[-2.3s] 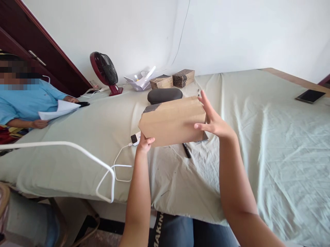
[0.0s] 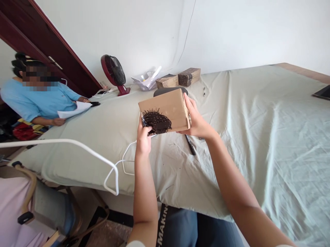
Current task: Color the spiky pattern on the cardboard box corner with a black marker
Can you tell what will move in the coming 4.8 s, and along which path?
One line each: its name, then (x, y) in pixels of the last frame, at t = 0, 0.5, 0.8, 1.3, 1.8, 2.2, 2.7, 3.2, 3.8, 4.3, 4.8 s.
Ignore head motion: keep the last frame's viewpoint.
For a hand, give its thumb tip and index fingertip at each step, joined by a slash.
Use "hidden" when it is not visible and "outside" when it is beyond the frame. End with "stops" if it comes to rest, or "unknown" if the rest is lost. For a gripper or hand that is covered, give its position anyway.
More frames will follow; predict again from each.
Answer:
cardboard box with black spiky corner: (164, 113) (169, 119) (165, 120) (165, 122) (157, 120) (160, 119) (170, 120) (180, 128) (180, 126) (162, 120) hidden
black marker: (190, 145) (190, 145) (190, 145) (187, 144) (192, 136) (194, 131) (222, 109) (191, 102) (202, 105) (202, 142) (190, 149)
left hand: (152, 126)/(150, 111) (169, 144)/(163, 129) (163, 140)/(158, 128) (165, 135)/(153, 124) (156, 135)/(152, 126) (160, 136)/(152, 126) (171, 143)/(155, 125) (178, 148)/(162, 125) (178, 148)/(162, 125) (166, 135)/(148, 126) unknown
right hand: (175, 135)/(184, 91) (180, 136)/(184, 94) (186, 126)/(187, 99) (190, 147)/(191, 146) (194, 140)/(194, 144) (194, 137)/(193, 140) (197, 108)/(201, 107) (173, 109)/(179, 111) (182, 99)/(186, 103) (200, 138)/(194, 132) (194, 148)/(187, 141)

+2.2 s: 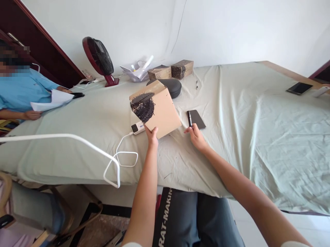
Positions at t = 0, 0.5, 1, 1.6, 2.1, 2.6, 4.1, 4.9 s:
cardboard box with black spiky corner: (156, 110) (166, 111) (177, 117) (177, 116) (157, 112) hidden (171, 110) (171, 110)
black marker: (190, 121) (223, 91) (193, 86) (205, 88) (197, 131) (186, 138) (192, 148) (191, 145)
left hand: (156, 126)/(147, 117) (167, 133)/(150, 116) (174, 138)/(158, 116) (174, 138)/(158, 116) (162, 126)/(142, 118) unknown
right hand: (189, 127)/(187, 130) (196, 94)/(198, 95) (172, 97)/(177, 99) (181, 85)/(185, 90) (195, 127)/(189, 122) (189, 137)/(183, 131) (184, 145)/(179, 142) (184, 143)/(177, 142)

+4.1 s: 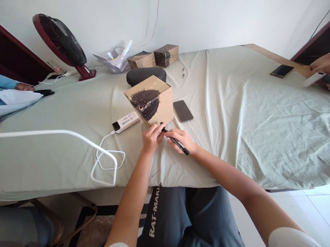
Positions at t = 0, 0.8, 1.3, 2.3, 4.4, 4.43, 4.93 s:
cardboard box with black spiky corner: (151, 102) (151, 102) (151, 102) (151, 104) (165, 115) (164, 116) (159, 118)
black marker: (177, 143) (177, 139) (178, 140) (177, 119) (180, 135) stops
black marker cap: (163, 128) (164, 126) (165, 127) (174, 111) hidden hidden hidden
left hand: (164, 129)/(166, 125) (167, 130)/(169, 127) (167, 130)/(172, 127) (156, 121)/(131, 111) (147, 138)/(141, 122) (146, 138)/(142, 123) (140, 132)/(137, 118)
right hand: (169, 140)/(163, 137) (170, 137)/(162, 137) (168, 137)/(164, 140) (176, 125)/(174, 111) (198, 114)/(182, 104) (197, 117)/(184, 101) (185, 139)/(187, 98)

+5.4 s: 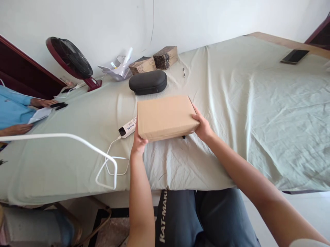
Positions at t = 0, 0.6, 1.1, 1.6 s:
cardboard box with black spiky corner: (167, 117) (163, 119) (162, 122) (160, 118)
left hand: (145, 139)/(142, 121) (150, 133)/(141, 120) (140, 131)/(128, 117) (133, 127)/(126, 120)
right hand: (191, 115)/(190, 101) (180, 136)/(191, 98) (186, 134)/(192, 99) (186, 122)/(180, 107)

